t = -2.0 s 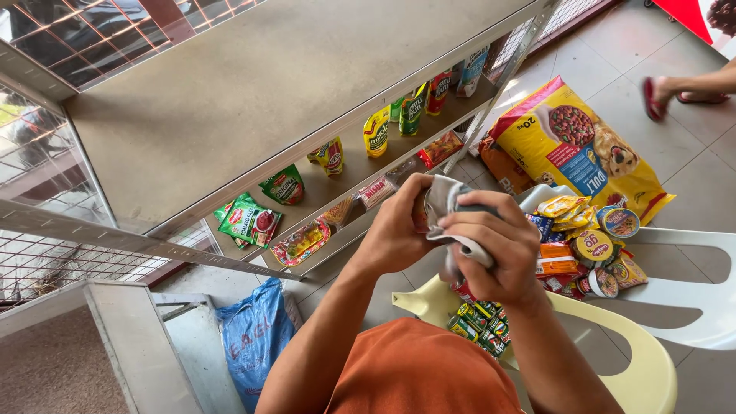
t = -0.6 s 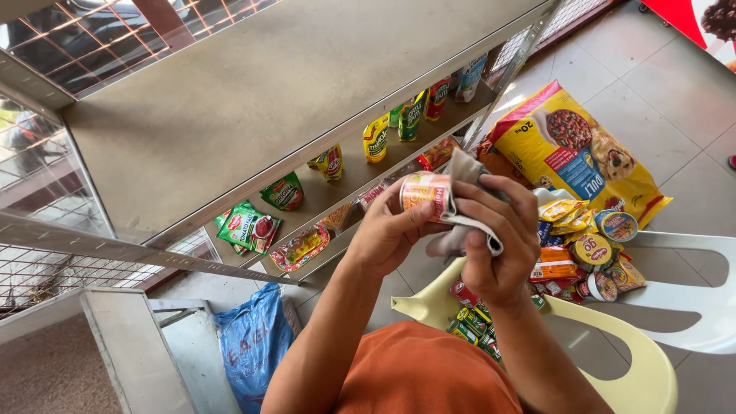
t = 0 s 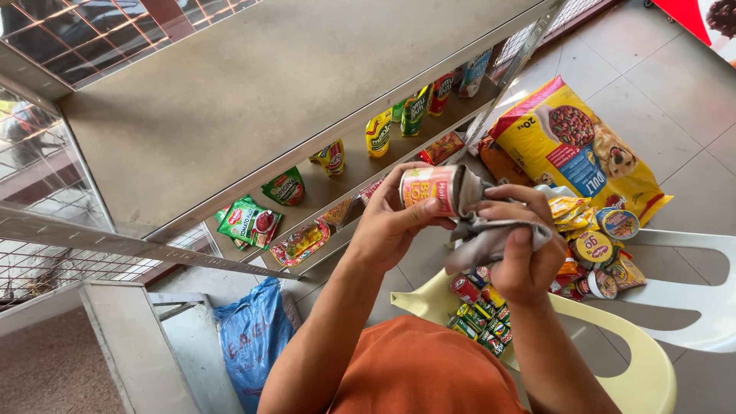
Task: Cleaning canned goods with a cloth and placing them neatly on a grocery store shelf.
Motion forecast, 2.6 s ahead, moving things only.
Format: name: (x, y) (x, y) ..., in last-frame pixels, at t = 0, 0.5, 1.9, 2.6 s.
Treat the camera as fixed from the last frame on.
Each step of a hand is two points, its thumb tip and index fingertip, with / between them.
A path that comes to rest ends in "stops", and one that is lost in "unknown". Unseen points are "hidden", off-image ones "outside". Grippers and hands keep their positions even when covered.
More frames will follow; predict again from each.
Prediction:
grey and white cloth: (492, 233) (495, 227) (481, 231) (437, 211)
orange and white beef loaf can: (432, 191) (437, 201) (430, 206) (403, 226)
left hand: (434, 200)/(432, 168) (430, 205)/(440, 176) (425, 214)/(429, 182) (397, 200)/(415, 226)
right hand: (520, 225)/(490, 209) (525, 212)/(492, 203) (507, 224)/(473, 209) (418, 221)/(427, 214)

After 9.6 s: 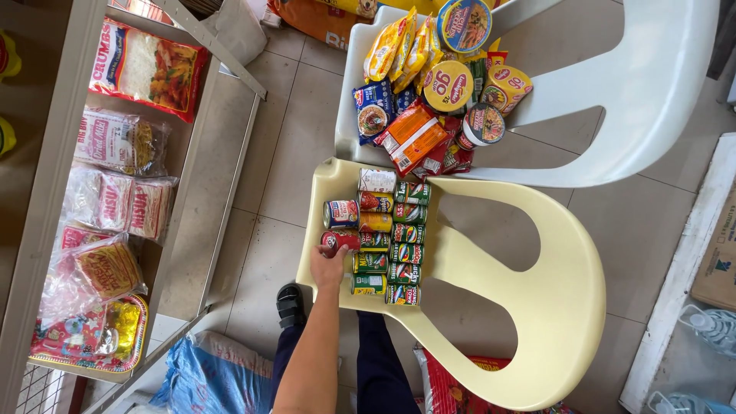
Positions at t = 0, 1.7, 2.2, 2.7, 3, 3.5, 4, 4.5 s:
blue corned beef can: (342, 214) (344, 221) (329, 266) outside outside outside outside outside
left hand: (345, 246)/(331, 252) (350, 227)/(338, 227) (304, 273)/(313, 247) outside outside outside outside outside

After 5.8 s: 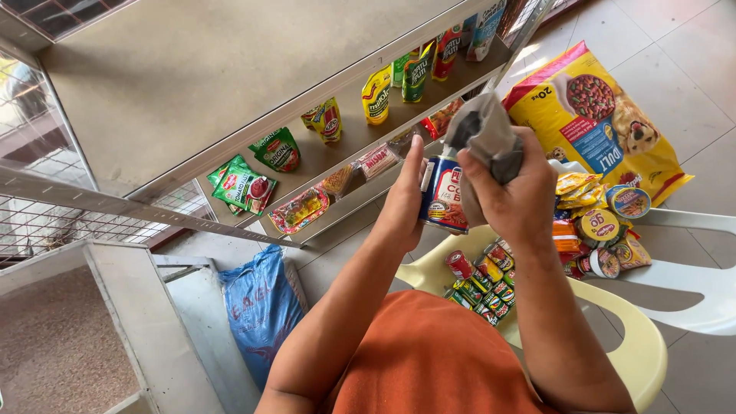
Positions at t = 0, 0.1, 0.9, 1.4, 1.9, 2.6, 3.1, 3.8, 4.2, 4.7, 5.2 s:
grey and white cloth: (485, 140) (449, 172) (454, 172) (466, 177) (471, 191) (486, 181) (482, 188) (483, 191) (472, 184) (483, 177) (469, 192)
blue corned beef can: (445, 195) (421, 192) (425, 197) (436, 193) (435, 189) (444, 190) (443, 194) (446, 187) (442, 185) (436, 197) (434, 191)
left hand: (415, 139)/(455, 161) (410, 136)/(450, 144) (416, 133)/(455, 139) (421, 133)/(462, 141) (418, 132)/(468, 153) (419, 136)/(463, 155) (424, 138)/(464, 158) (423, 132)/(460, 144) (429, 130)/(464, 138) (417, 141)/(438, 151) (422, 139)/(455, 162)
right hand: (456, 167)/(487, 139) (428, 203)/(460, 133) (438, 216)/(472, 134) (445, 217)/(485, 134) (468, 234)/(493, 144) (453, 212)/(495, 155) (467, 201)/(492, 166) (470, 231)/(494, 142) (450, 222)/(484, 147) (454, 191)/(484, 158) (446, 215)/(476, 163)

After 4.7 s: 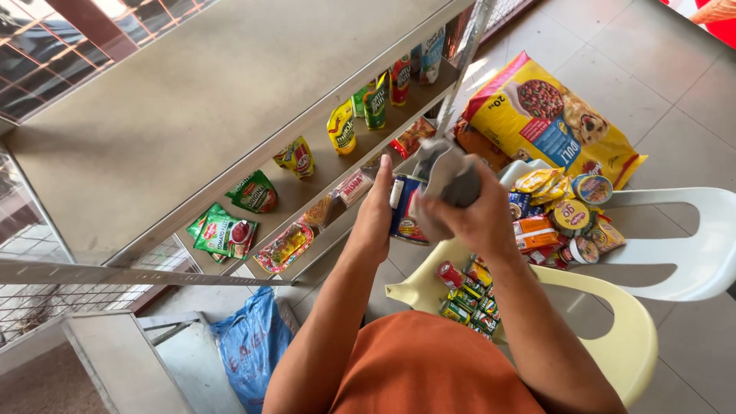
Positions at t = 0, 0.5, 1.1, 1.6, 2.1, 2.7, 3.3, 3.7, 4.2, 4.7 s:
grey and white cloth: (446, 184) (436, 200) (453, 176) (477, 161) (445, 197) (441, 200) (471, 172) (468, 180) (447, 199) (480, 176)
blue corned beef can: (409, 209) (406, 204) (418, 206) (419, 195) (413, 204) (412, 204) (423, 204) (419, 207) (420, 203) (426, 197)
left hand: (382, 160)/(405, 166) (386, 158)/(422, 174) (395, 166)/(409, 188) (396, 163)/(425, 176) (398, 168)/(420, 174) (394, 162)/(420, 169) (406, 166)/(417, 178) (405, 163)/(426, 172) (403, 163)/(424, 169) (406, 158)/(436, 174)
right hand: (422, 201)/(444, 166) (418, 224)/(437, 172) (426, 196)/(449, 164) (475, 165)/(466, 153) (425, 218)/(446, 167) (416, 222)/(444, 168) (449, 183)/(467, 163) (440, 198)/(459, 168) (425, 224)/(452, 165) (492, 179)/(472, 166)

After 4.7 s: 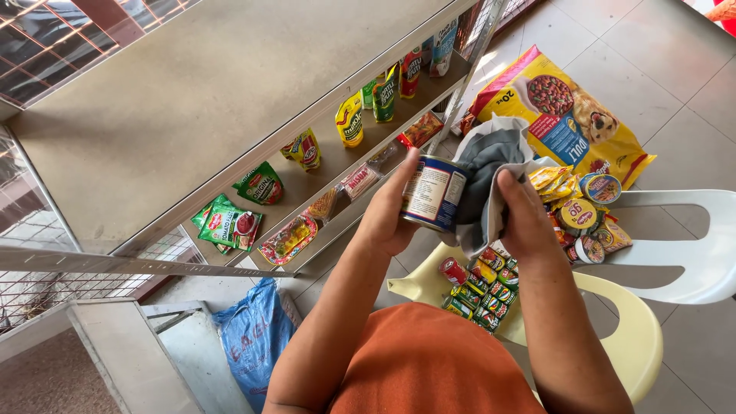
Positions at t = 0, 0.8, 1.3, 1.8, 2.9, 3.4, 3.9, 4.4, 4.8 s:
grey and white cloth: (490, 173) (500, 167) (490, 170) (474, 186) (478, 172) (474, 177) (452, 199) (448, 199) (485, 167)
left hand: (413, 153)/(444, 170) (424, 158)/(436, 168) (422, 163)/(439, 179) (421, 167)/(431, 179) (423, 170)/(424, 172) (416, 167)/(422, 168) (401, 162)/(429, 169) (406, 167)/(415, 187) (410, 165)/(438, 176)
right hand: (502, 176)/(482, 162) (478, 176)/(491, 163) (467, 183)/(477, 174) (449, 205)/(468, 165) (456, 180)/(470, 168) (450, 188)/(465, 155) (425, 212)/(451, 160) (425, 205)/(448, 164) (509, 154)/(485, 140)

